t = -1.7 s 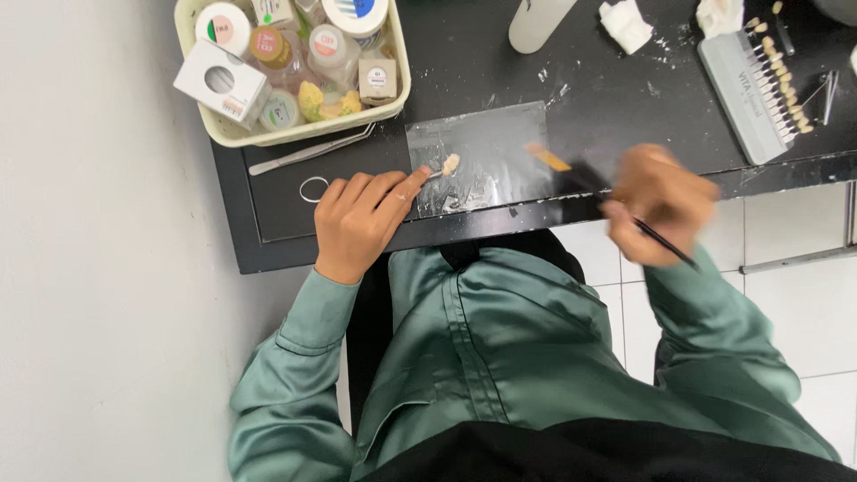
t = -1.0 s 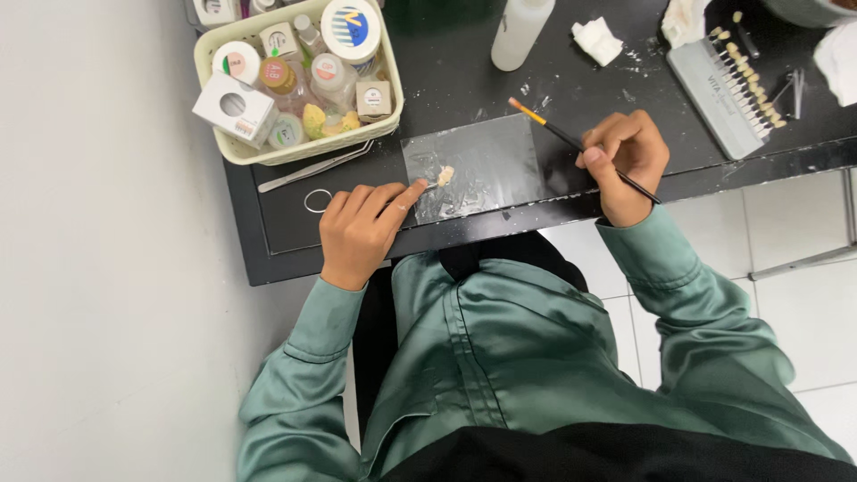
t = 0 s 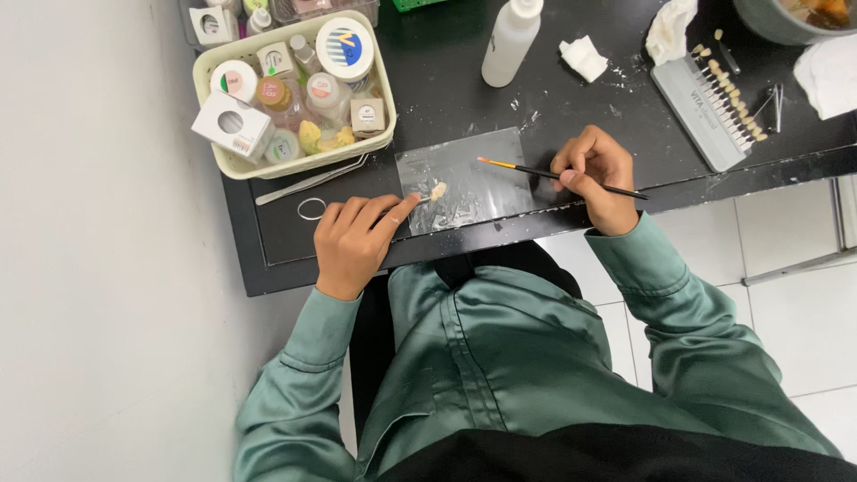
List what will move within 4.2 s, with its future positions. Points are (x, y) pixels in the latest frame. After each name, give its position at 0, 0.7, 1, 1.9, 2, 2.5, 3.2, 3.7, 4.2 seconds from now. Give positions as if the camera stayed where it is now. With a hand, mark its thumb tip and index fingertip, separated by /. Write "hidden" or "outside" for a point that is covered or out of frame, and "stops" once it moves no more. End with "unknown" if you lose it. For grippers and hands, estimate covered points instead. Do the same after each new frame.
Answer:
thin black brush with yellow tip: (562, 178) (625, 174) (632, 169) (576, 180) (576, 180) (556, 166) (528, 159) (492, 177) (487, 178)
steel ring-handled forceps: (366, 214) (369, 218) (366, 218) (367, 220) (367, 220) (362, 222) (354, 224) (347, 224) (340, 225)
small cream dental bridge: (438, 191) (440, 195) (438, 194) (439, 197) (439, 197) (437, 199) (422, 191) (415, 191) (410, 192)
left hand: (395, 213)/(412, 192) (401, 215)/(416, 197) (397, 216)/(413, 197) (396, 220)/(414, 199) (397, 219)/(415, 200) (400, 218)/(410, 203) (391, 214)/(397, 201) (385, 214)/(391, 199) (378, 215)/(384, 201)
right hand: (566, 174)/(583, 170) (635, 172)/(655, 159) (648, 166)/(658, 158) (593, 170)/(582, 174) (591, 169)/(581, 173) (551, 166)/(559, 164) (520, 156)/(530, 156) (490, 174)/(496, 172) (480, 172)/(489, 172)

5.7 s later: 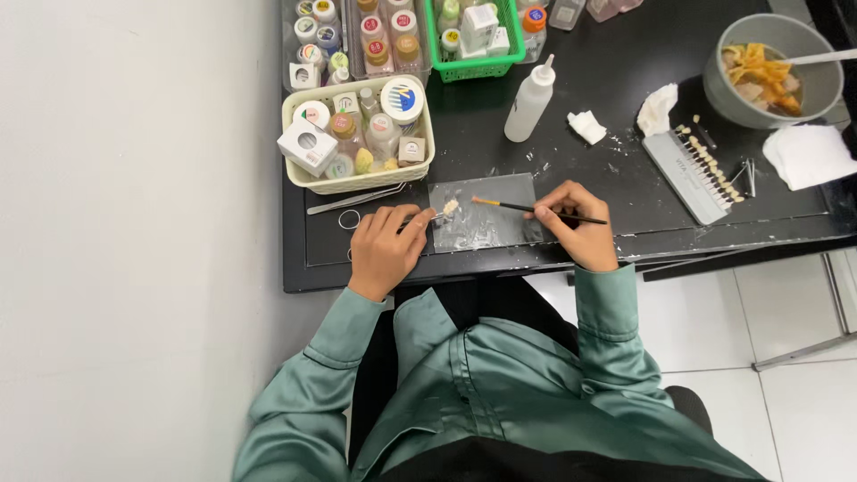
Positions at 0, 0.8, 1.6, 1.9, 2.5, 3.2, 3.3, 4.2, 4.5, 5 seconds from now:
thin black brush with yellow tip: (538, 210) (547, 211) (580, 191) (550, 151) (570, 173) (538, 203) (536, 205) (529, 222) (529, 207) (526, 204)
right hand: (541, 202)/(547, 204) (548, 206)/(550, 204) (594, 195)/(582, 201) (567, 121)/(549, 151) (576, 155)/(567, 167) (537, 211)/(544, 202) (540, 211)/(544, 205) (536, 227)/(541, 221) (538, 217)/(544, 214) (537, 210)/(544, 207)

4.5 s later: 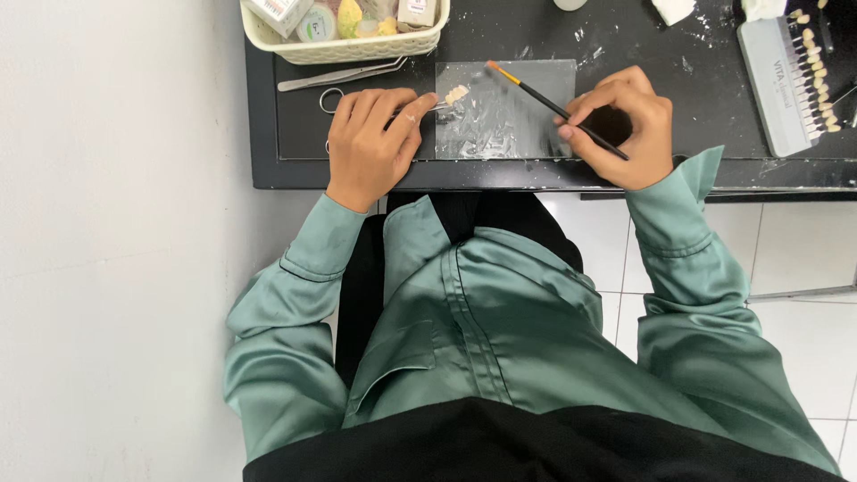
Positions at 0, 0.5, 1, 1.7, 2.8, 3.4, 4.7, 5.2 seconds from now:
thin black brush with yellow tip: (558, 110) (556, 106) (539, 116) (528, 98) (550, 112) (545, 112) (562, 116) (547, 136)
steel ring-handled forceps: (382, 116) (375, 108) (369, 106) (356, 110) (358, 110) (362, 110) (372, 115) (373, 113)
small cream dental bridge: (457, 95) (456, 92) (449, 85) (439, 90) (442, 97) (445, 99) stops
left hand: (413, 118)/(433, 95) (410, 118)/(430, 90) (403, 115)/(425, 81) (388, 118)/(415, 86) (391, 122)/(418, 93) (394, 122)/(421, 95) (408, 122)/(430, 99) (406, 121)/(431, 94)
right hand: (568, 125)/(577, 122) (568, 116)/(579, 113) (557, 126)/(565, 121) (540, 115)/(556, 112) (568, 105)/(587, 105) (563, 107)/(587, 111) (580, 119)/(602, 121) (564, 137)/(582, 139)

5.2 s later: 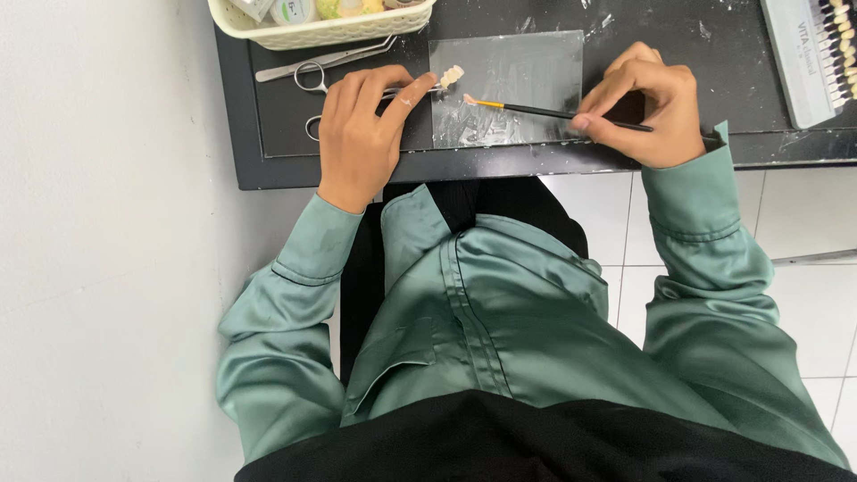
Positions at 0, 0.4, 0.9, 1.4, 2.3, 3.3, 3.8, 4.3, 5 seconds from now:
thin black brush with yellow tip: (558, 114) (557, 105) (575, 111) (590, 98) (578, 105) (598, 101) (598, 103) (606, 98) (623, 90)
right hand: (577, 114)/(598, 116) (574, 115)/(598, 114) (593, 114)/(613, 121) (608, 97)/(632, 104) (599, 107)/(623, 112) (611, 103)/(638, 110) (612, 105)/(635, 112) (620, 99)/(645, 108) (637, 89)/(661, 98)

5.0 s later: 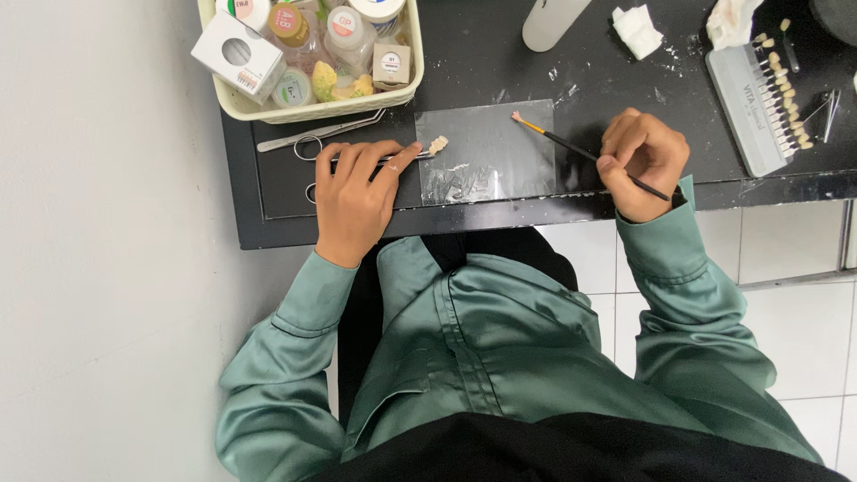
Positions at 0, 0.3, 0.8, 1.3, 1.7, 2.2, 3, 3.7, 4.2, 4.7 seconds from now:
thin black brush with yellow tip: (592, 158) (577, 173) (577, 156) (571, 155) (581, 141) (560, 164) (543, 179) (570, 155) (555, 162) (541, 166)
left hand: (394, 170)/(416, 145) (394, 173)/(415, 146) (394, 175)/(415, 150) (394, 172)/(415, 144) (394, 168)/(413, 139) (393, 169)/(411, 147) (408, 183)/(403, 182) (391, 166)/(395, 158) stops
right hand: (604, 157)/(625, 165) (590, 170)/(610, 178) (593, 149)/(614, 159) (587, 147)/(607, 160) (599, 132)/(617, 146) (577, 155)/(601, 165) (564, 185)/(578, 178) (602, 150)/(588, 146) (582, 159)/(569, 161) (562, 163)/(554, 163)

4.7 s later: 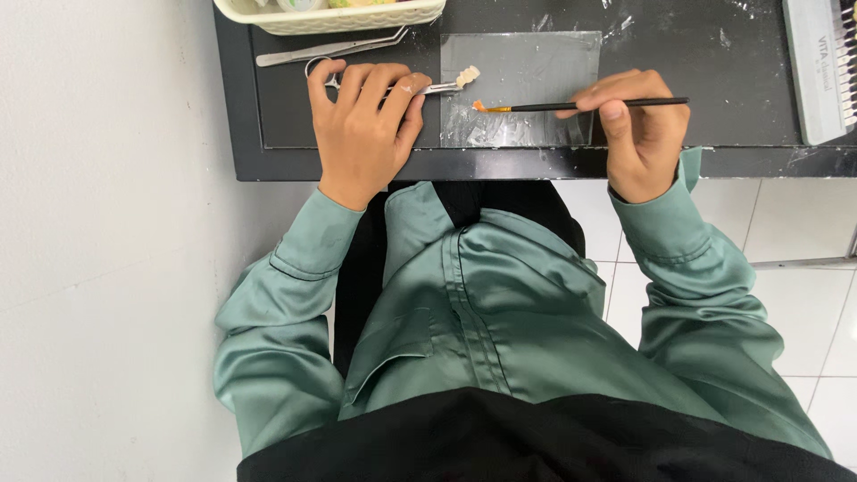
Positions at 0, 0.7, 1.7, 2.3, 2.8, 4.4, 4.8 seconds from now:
thin black brush with yellow tip: (581, 106) (601, 74) (575, 119) (566, 125) (560, 130) (553, 141) (553, 145)
steel ring-handled forceps: (383, 94) (389, 93) (394, 104) stops
left hand: (411, 95)/(420, 81) (419, 98)/(430, 79) (431, 98)/(440, 78) stops
right hand: (608, 102)/(596, 104) (648, 65)/(642, 71) (584, 119)/(618, 121) (570, 133)/(603, 131) (563, 142)/(591, 137) (559, 157)/(582, 156) (556, 158)/(580, 162)

